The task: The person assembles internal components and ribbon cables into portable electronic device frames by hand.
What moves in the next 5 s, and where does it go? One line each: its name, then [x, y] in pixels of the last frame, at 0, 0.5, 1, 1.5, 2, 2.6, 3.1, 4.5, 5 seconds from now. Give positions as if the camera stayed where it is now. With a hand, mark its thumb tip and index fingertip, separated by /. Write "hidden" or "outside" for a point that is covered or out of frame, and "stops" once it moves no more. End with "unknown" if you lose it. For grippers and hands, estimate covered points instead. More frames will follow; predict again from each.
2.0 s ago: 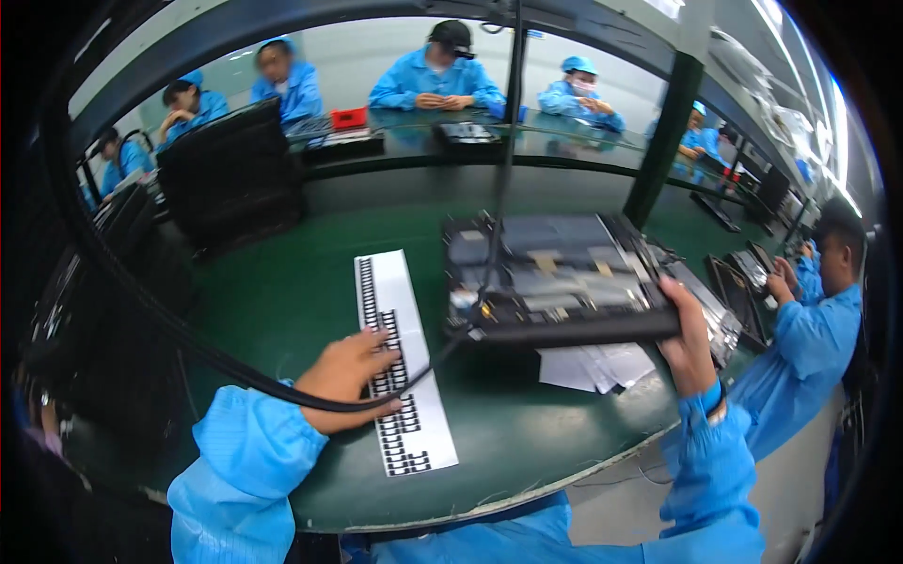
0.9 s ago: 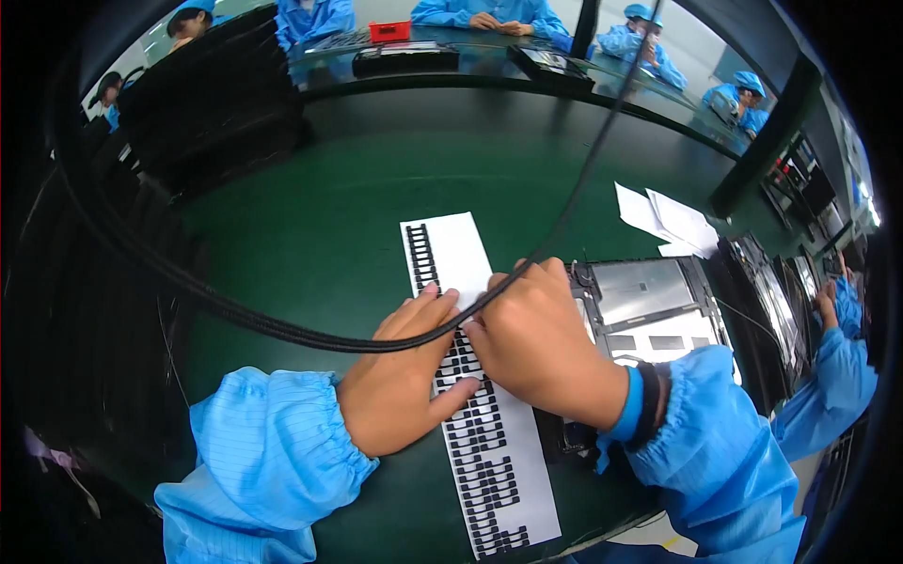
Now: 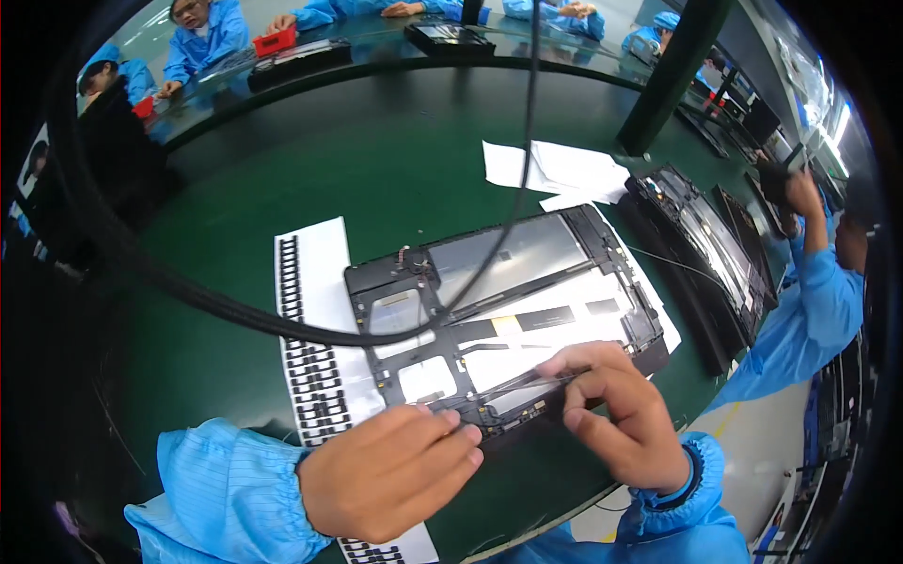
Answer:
black tablet frame with silver interior: [505, 321] [493, 331] [501, 328] [499, 329] [493, 321] [517, 317] [517, 317] [529, 305] [539, 297]
long white sheet of black stickers: [333, 378] [333, 378] [333, 378] [333, 378] [333, 378] [346, 397] [339, 397] [318, 289] [318, 289]
left hand: [432, 473]/[463, 449] [433, 477]/[470, 465] [488, 474]/[515, 451] [485, 469]/[509, 446] [484, 460]/[510, 441] [336, 396]/[321, 337] [314, 382]/[307, 323] [591, 430]/[605, 400] [575, 429]/[595, 399]
right hand: [570, 421]/[572, 419] [558, 424]/[559, 417] [553, 421]/[559, 409] [555, 436]/[558, 413] [557, 421]/[555, 409] [350, 361]/[351, 351] [322, 450]/[329, 433] [622, 379]/[627, 376] [628, 385]/[634, 370]

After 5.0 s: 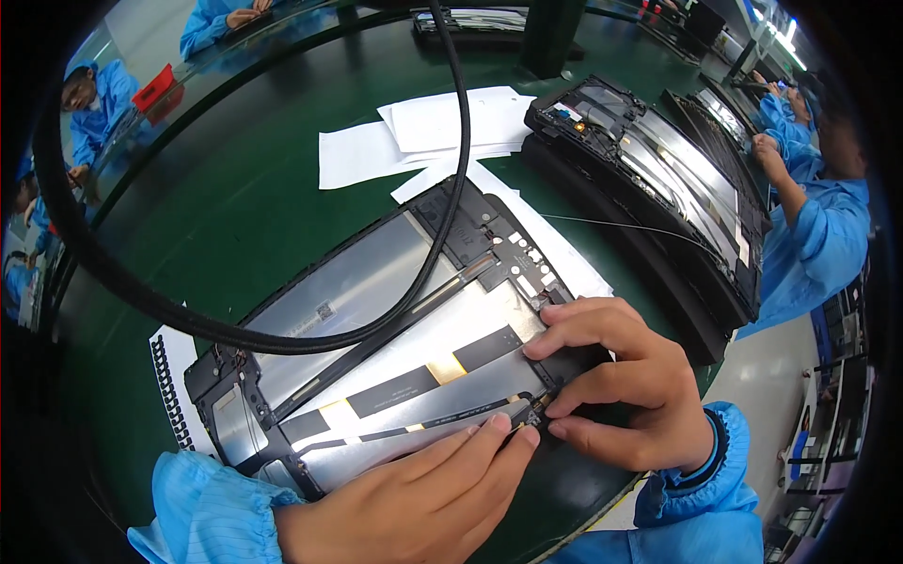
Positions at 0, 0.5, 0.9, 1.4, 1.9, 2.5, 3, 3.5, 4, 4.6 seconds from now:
black tablet frame with silver interior: [388, 355] [380, 361] [406, 410] [393, 366] [382, 405] [378, 396] [376, 380] [403, 340] [387, 383] [129, 422]
left hand: [482, 507]/[509, 465] [475, 496]/[504, 459] [400, 461]/[447, 423] [492, 469]/[516, 405] [355, 544]/[357, 499] [391, 543]/[394, 505] [382, 529]/[395, 499] [353, 310]/[320, 282] [312, 332]/[302, 245] [97, 453]/[80, 418]
right hand: [567, 427]/[570, 413] [554, 415]/[558, 411] [601, 451]/[613, 438] [564, 417]/[555, 397] [544, 454]/[533, 442] [465, 499]/[438, 490] [444, 475]/[441, 479] [421, 561]/[493, 485] [473, 563]/[562, 414] [209, 557]/[160, 474]

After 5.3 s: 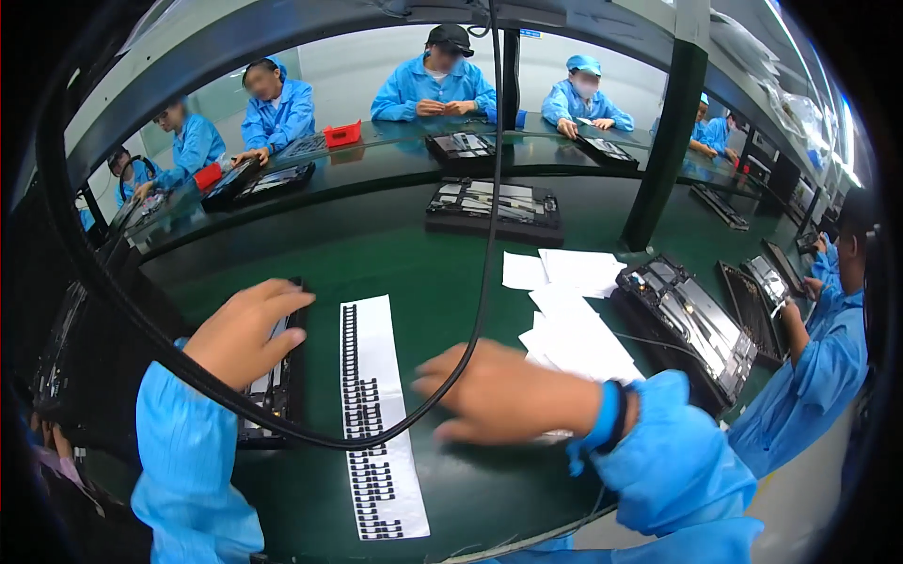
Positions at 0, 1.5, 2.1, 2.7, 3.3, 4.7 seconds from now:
black tablet frame with silver interior: [494, 209] [445, 213] [486, 283] [501, 387] [486, 372] [482, 375]
long white sheet of black stickers: [378, 416] [378, 416] [378, 416] [397, 440] [388, 446] [359, 410]
left hand: [296, 341]/[304, 302] [399, 215]/[369, 216] [353, 371]/[343, 331] [385, 488]/[387, 454] [373, 479]/[360, 426] [457, 470]/[470, 451]
right hand: [448, 435]/[430, 387] [503, 193]/[516, 221] [618, 244]/[595, 241] [582, 359]/[582, 351] [361, 419]/[368, 410] [527, 448]/[530, 439]

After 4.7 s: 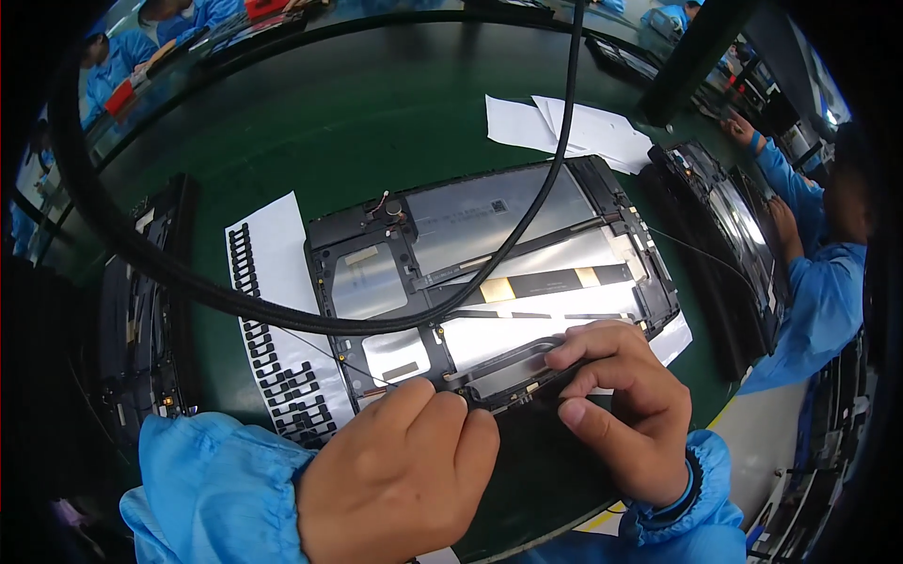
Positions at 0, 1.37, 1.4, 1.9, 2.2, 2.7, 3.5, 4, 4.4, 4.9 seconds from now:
black tablet frame with silver interior: [487, 285] [486, 300] [488, 300] [486, 298] [487, 291] [500, 295] [500, 295] [502, 276] [504, 276] [509, 270]
long white sheet of black stickers: [293, 367] [293, 367] [293, 367] [293, 367] [293, 367] [329, 409] [304, 396] [263, 290] stops
left hand: [457, 453]/[477, 422] [475, 459]/[497, 434] [476, 457]/[497, 433] [473, 454]/[494, 431] [474, 465]/[508, 428] [334, 491]/[350, 466] [373, 536]/[398, 508] [540, 433]/[570, 399] [547, 432]/[580, 397] [581, 412]/[610, 369]
right hand: [564, 413]/[570, 400] [567, 413]/[578, 395] [568, 413]/[580, 394] [555, 411]/[554, 396] [554, 408]/[548, 391] [401, 513]/[402, 508] [674, 388]/[678, 385] [640, 357]/[642, 351] [632, 364]/[633, 355] [648, 359]/[652, 350]

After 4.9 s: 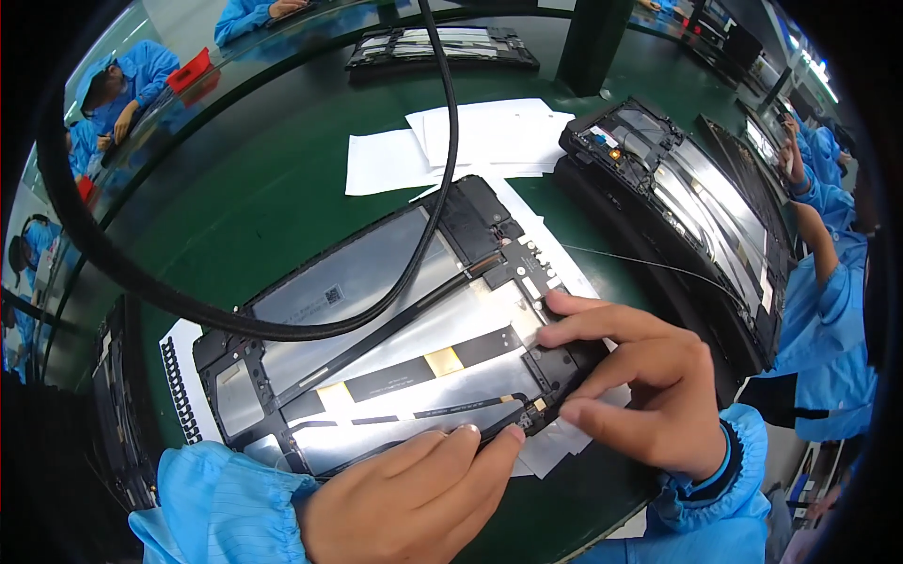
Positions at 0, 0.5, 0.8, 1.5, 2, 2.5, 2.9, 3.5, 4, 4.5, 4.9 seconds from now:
black tablet frame with silver interior: [388, 345] [391, 346] [384, 353] [406, 329] [414, 344] [401, 328] [265, 371] [122, 406] [117, 414] [109, 416] [109, 416]
long white sheet of black stickers: [183, 395] [183, 395] [183, 395] [183, 395] [183, 395] [183, 395] [183, 395] [183, 395] [183, 395] [263, 440] [250, 402]
left hand: [472, 504]/[503, 460] [504, 510]/[520, 456] [473, 494]/[498, 459] [279, 335]/[259, 272] [293, 318]/[273, 259] [312, 337]/[275, 301] [178, 374]/[180, 347] [116, 443]/[98, 435] [115, 454]/[95, 444] [321, 539]/[269, 480] [194, 273]/[170, 215]
right hand: [573, 429]/[575, 420] [565, 430]/[563, 417] [564, 424]/[563, 421] [486, 495]/[479, 493] [422, 463]/[423, 464] [395, 530]/[470, 460] outside/[383, 502] [168, 483]/[144, 410] [153, 479]/[139, 412] [404, 562]/[403, 543] [263, 335]/[280, 303]

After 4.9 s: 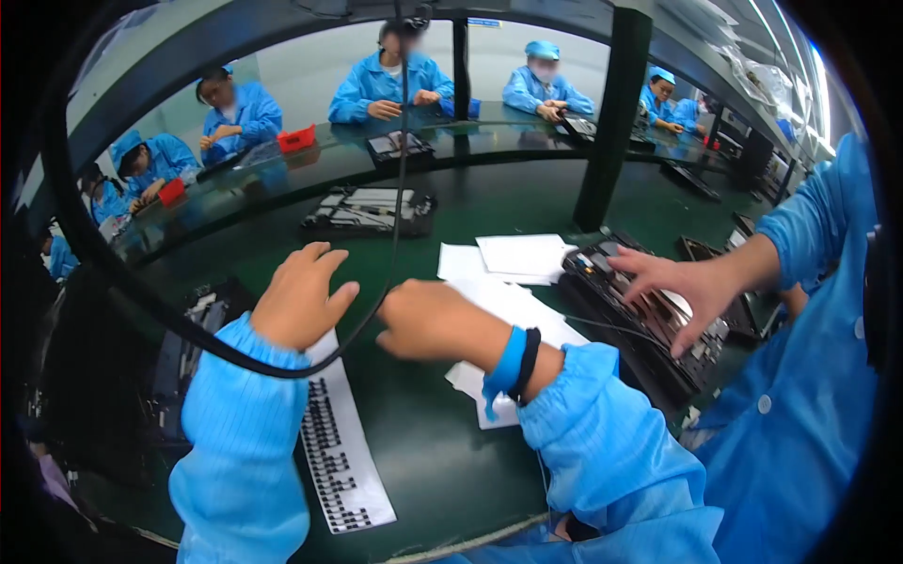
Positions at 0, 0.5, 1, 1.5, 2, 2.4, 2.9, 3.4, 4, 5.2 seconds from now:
black tablet frame with silver interior: [370, 211] [375, 220] [364, 215] [360, 155] [456, 203] [542, 277] [478, 399] [410, 404] [410, 404] [439, 405]
long white sheet of black stickers: [333, 416] [333, 416] [333, 416] [333, 416] [333, 416] [333, 416] [347, 425] [353, 434] [354, 433] [327, 416]
loose pile of white backing papers: [515, 331] [515, 331] [515, 331] [515, 331] [515, 331] [556, 390] [498, 309] stops
left hand: [350, 291]/[339, 253] [327, 235]/[299, 219] [301, 234]/[300, 237] [258, 168]/[253, 160] [326, 309]/[360, 298] [516, 435]/[519, 404] [363, 539]/[367, 499] [330, 457]/[329, 423] [335, 455]/[329, 415] [407, 527]/[423, 507]
right hand: [386, 337]/[397, 326] [404, 252]/[422, 227] [390, 221]/[418, 196] [452, 199]/[488, 153] [590, 205]/[581, 208] [667, 289]/[656, 283] [603, 362]/[587, 360] [480, 404]/[479, 396] [339, 407]/[349, 404] [490, 488]/[492, 478]

